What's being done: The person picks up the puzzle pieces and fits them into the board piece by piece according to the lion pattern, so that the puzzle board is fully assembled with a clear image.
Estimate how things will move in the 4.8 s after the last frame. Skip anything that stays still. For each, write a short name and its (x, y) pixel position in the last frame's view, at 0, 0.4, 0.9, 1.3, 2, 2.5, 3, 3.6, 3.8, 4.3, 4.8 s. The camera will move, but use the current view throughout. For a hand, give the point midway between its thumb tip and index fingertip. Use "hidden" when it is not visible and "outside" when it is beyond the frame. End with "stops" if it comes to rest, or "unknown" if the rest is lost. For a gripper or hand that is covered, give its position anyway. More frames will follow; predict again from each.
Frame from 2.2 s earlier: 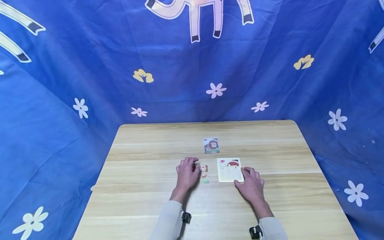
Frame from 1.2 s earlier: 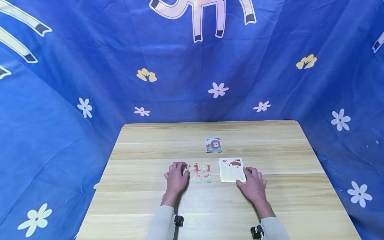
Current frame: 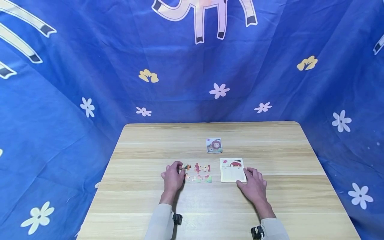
green and orange puzzle piece (lion's back): (187, 167) (190, 166) (201, 168) (210, 171) (219, 171) (225, 170) (228, 170) stops
left hand: (173, 168) (176, 166) (186, 167) (196, 169) (206, 168) (212, 169) stops

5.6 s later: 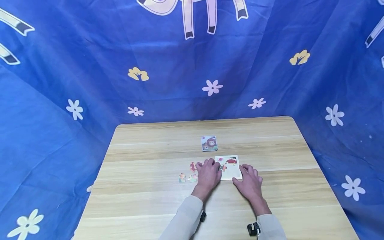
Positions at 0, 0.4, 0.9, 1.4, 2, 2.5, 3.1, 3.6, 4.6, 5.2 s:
left hand: (210, 169) (210, 169) (210, 169) (211, 168) (211, 168) (210, 166) (203, 164) (187, 165) (181, 167) (181, 166)

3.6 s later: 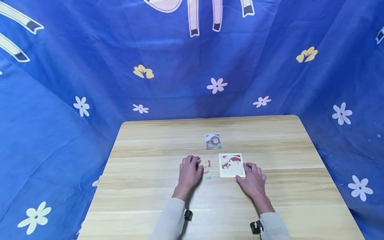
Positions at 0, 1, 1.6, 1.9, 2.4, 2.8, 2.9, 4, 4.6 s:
red lion mane puzzle piece: hidden (196, 163) (195, 162) (196, 161) (204, 163) (213, 163) (215, 163) (229, 165) (231, 165)
left hand: (191, 163) (185, 164) (185, 163) (187, 162) (193, 165) (203, 165) (205, 165) (219, 167) (221, 165)

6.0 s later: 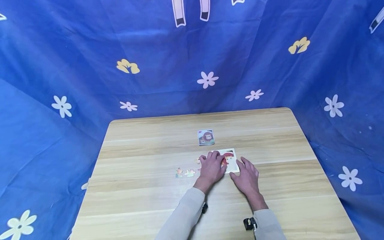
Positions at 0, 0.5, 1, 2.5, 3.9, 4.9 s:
lion face puzzle piece: (199, 161) (199, 161) hidden (199, 161) (214, 158) (226, 160)
left hand: (215, 161) (215, 160) (203, 158) (188, 161) (202, 157) (214, 160)

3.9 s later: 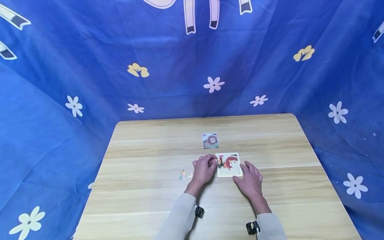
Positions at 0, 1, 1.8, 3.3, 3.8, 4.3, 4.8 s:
lion face puzzle piece: (219, 162) (230, 165) (235, 164) stops
left hand: (207, 161) (218, 164) (223, 163) (225, 161) (222, 162) (211, 165) (197, 168)

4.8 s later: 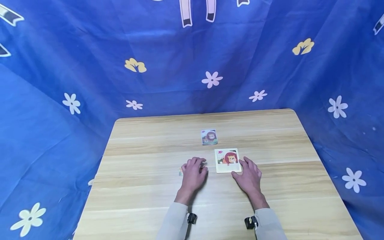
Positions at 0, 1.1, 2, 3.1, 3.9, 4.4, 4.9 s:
orange and green corner puzzle piece (lion's hind leg): (181, 172) (181, 172) (181, 170) (199, 171) (207, 168) (213, 168) (217, 167)
left hand: (196, 165) (174, 170) (171, 171) (188, 174) (198, 170) (203, 170) (207, 169)

